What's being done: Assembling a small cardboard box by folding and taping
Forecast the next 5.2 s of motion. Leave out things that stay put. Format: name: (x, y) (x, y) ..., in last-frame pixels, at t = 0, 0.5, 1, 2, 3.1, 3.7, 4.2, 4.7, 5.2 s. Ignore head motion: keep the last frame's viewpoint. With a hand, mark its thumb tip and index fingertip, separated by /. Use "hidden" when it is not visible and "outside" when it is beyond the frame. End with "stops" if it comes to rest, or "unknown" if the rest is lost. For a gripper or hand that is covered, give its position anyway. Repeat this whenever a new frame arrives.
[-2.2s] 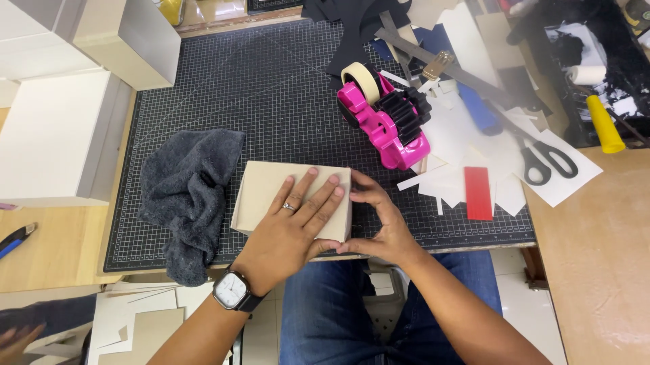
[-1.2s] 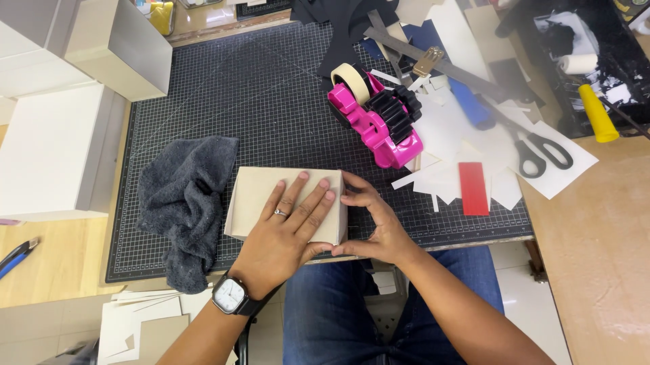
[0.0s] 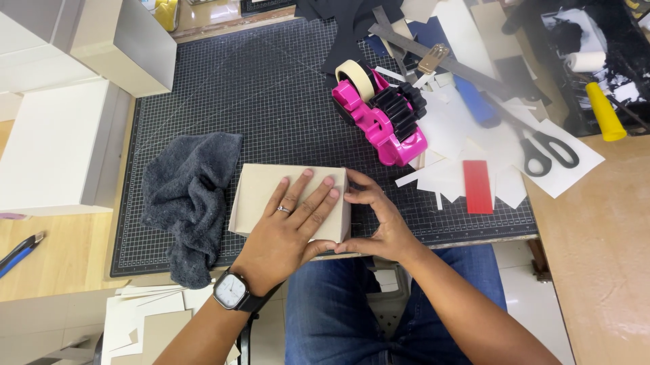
left hand: (339, 248)/(339, 191) (339, 239)/(338, 197) (332, 221)/(340, 211) (329, 220)/(338, 212) (337, 243)/(340, 209) (329, 223)/(348, 208) (330, 223)/(345, 211) (330, 225)/(339, 216) (332, 225)/(340, 218)
right hand: (336, 248)/(345, 198) (336, 250)/(345, 198) (336, 251)/(345, 199) (340, 252)/(349, 174) (339, 250)/(349, 174) (352, 258)/(348, 172) (419, 103)/(420, 98) (403, 78)/(389, 85) (396, 81)/(405, 87)

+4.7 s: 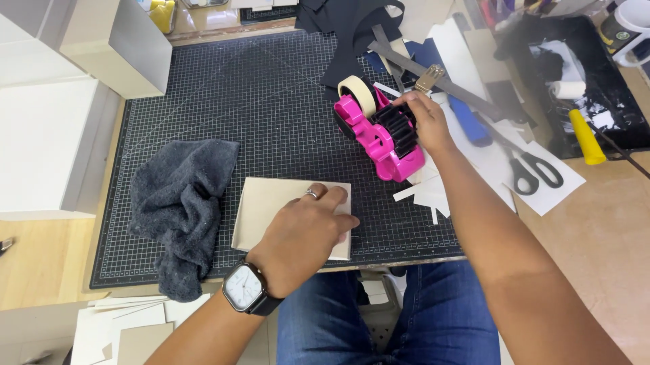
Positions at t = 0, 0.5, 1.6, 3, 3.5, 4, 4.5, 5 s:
piece of masking tape: hidden (405, 150) (368, 230) (350, 236) (350, 242) (348, 243) (348, 245) hidden
left hand: (338, 237)/(346, 229) (339, 237)/(347, 230) (334, 243)/(339, 228) (345, 225)/(345, 215) (336, 250)/(345, 219) stops
right hand: (407, 95)/(393, 101) (397, 97)/(405, 103) (387, 234)/(376, 230) (363, 240)/(356, 238) (353, 240)/(357, 248) (350, 239)/(366, 244) (355, 227)/(365, 231) (348, 238)/(361, 220)

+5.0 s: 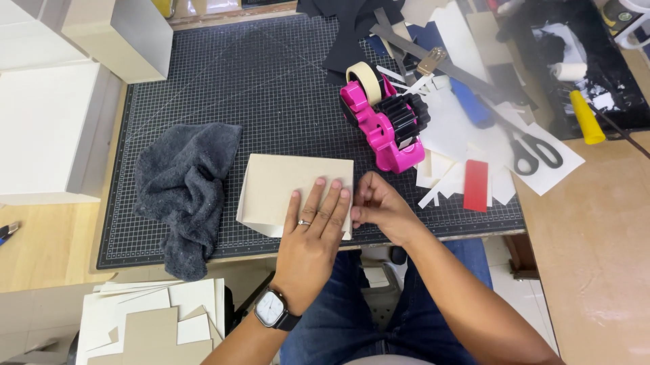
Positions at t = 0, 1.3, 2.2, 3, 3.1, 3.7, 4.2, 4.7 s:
piece of masking tape: hidden hidden (404, 133) (359, 174) (358, 173) stops
left hand: (338, 222)/(347, 190) (335, 187)/(348, 165) (332, 181)/(348, 164) (330, 170)/(345, 164) (333, 169)/(345, 164) (347, 170)/(345, 166) (351, 158)/(340, 159) (342, 178)/(351, 170)
right hand: (351, 213)/(364, 197) (412, 85)/(402, 89) (414, 109)/(427, 112) (376, 172)/(367, 171) (374, 172)/(364, 170) (368, 169)/(360, 170) (364, 170)/(358, 171) (357, 173)/(355, 177)

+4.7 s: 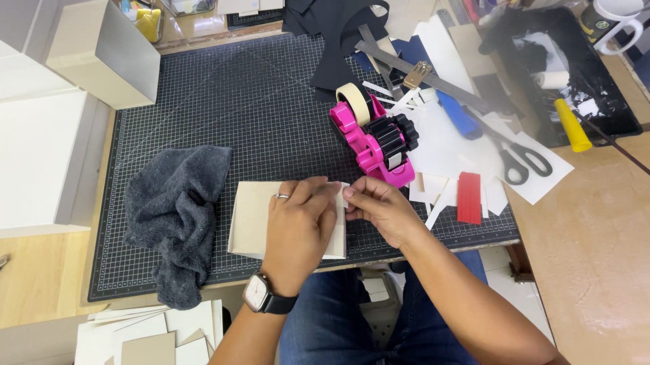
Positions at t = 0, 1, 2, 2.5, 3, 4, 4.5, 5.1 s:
piece of masking tape: hidden hidden (387, 141) (389, 144) (358, 205) (346, 213) stops
left hand: (330, 202)/(339, 193) (350, 208)/(338, 191) (327, 201)/(337, 194) (325, 192)/(333, 186) (316, 201)/(329, 190) (334, 222)/(332, 188) (335, 193)/(332, 185) (347, 207)/(333, 191)
right hand: (347, 193)/(345, 196) (343, 193)/(349, 186) (400, 131)/(400, 130) (392, 137)/(400, 138) (375, 203)/(367, 201) (360, 212)/(352, 211) (358, 210)/(350, 210) (350, 215)/(358, 216)

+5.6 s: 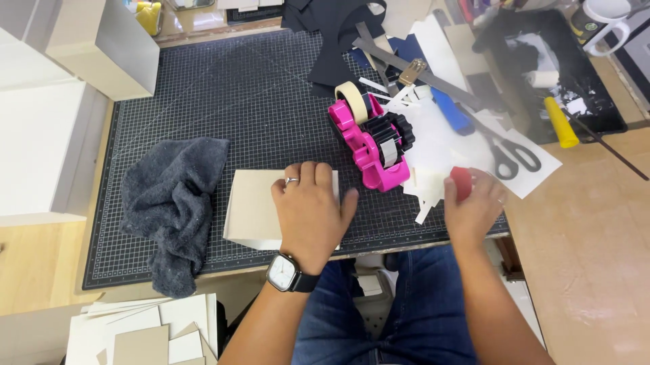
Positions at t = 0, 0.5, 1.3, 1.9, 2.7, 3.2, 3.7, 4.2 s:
small beige cardboard box: (282, 209) (282, 210) (283, 210) (281, 211) (280, 196) (291, 218) (302, 233) (291, 234)
red plastic scraper: (461, 182) (471, 172) (327, 160) (319, 228) (357, 204) (325, 157) (283, 165) (211, 182)
left hand: (352, 198)/(327, 178) (340, 209)/(329, 180) (326, 247)/(309, 151) (325, 246)/(310, 154) (335, 215)/(332, 232) (278, 239)/(285, 212) (260, 237)/(271, 227) (252, 236)/(254, 246)
right hand: (449, 179)/(472, 174) (471, 179)/(482, 165) (346, 163)/(335, 145) (344, 233)/(322, 218) (359, 206)/(363, 193) (336, 159)/(339, 140) (315, 167)/(302, 142) (261, 182)/(240, 166)

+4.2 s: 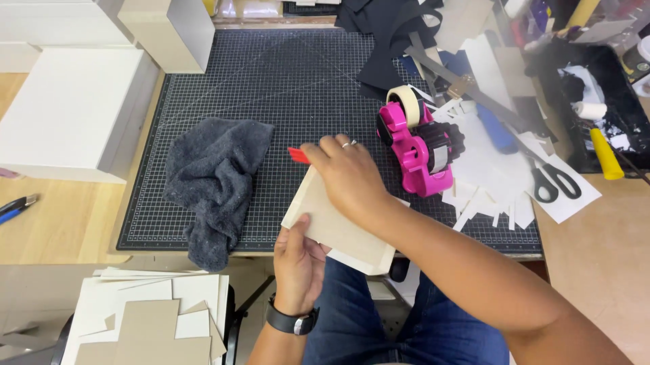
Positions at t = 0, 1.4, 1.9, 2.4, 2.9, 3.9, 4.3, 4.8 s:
small beige cardboard box: (343, 221) (355, 218) (348, 220) (304, 213) (305, 187) (341, 217) (339, 219) (349, 214)
red plastic scraper: (299, 155) (276, 229) (288, 195) (443, 149) (501, 192) (367, 219) (363, 234) (372, 227)
left hand: (305, 218)/(306, 227) (321, 235)/(322, 233) (322, 226)/(322, 206) (326, 236)/(338, 225) (351, 221)/(340, 238) (374, 247)/(380, 244) (367, 249)/(375, 247) (371, 249)/(372, 251)
right hand: (324, 166)/(305, 148) (302, 230)/(272, 218) (310, 199)/(284, 183) (440, 155)/(455, 128) (494, 195)/(516, 179) (388, 231)/(376, 209) (381, 245)/(370, 222) (390, 234)/(384, 214)

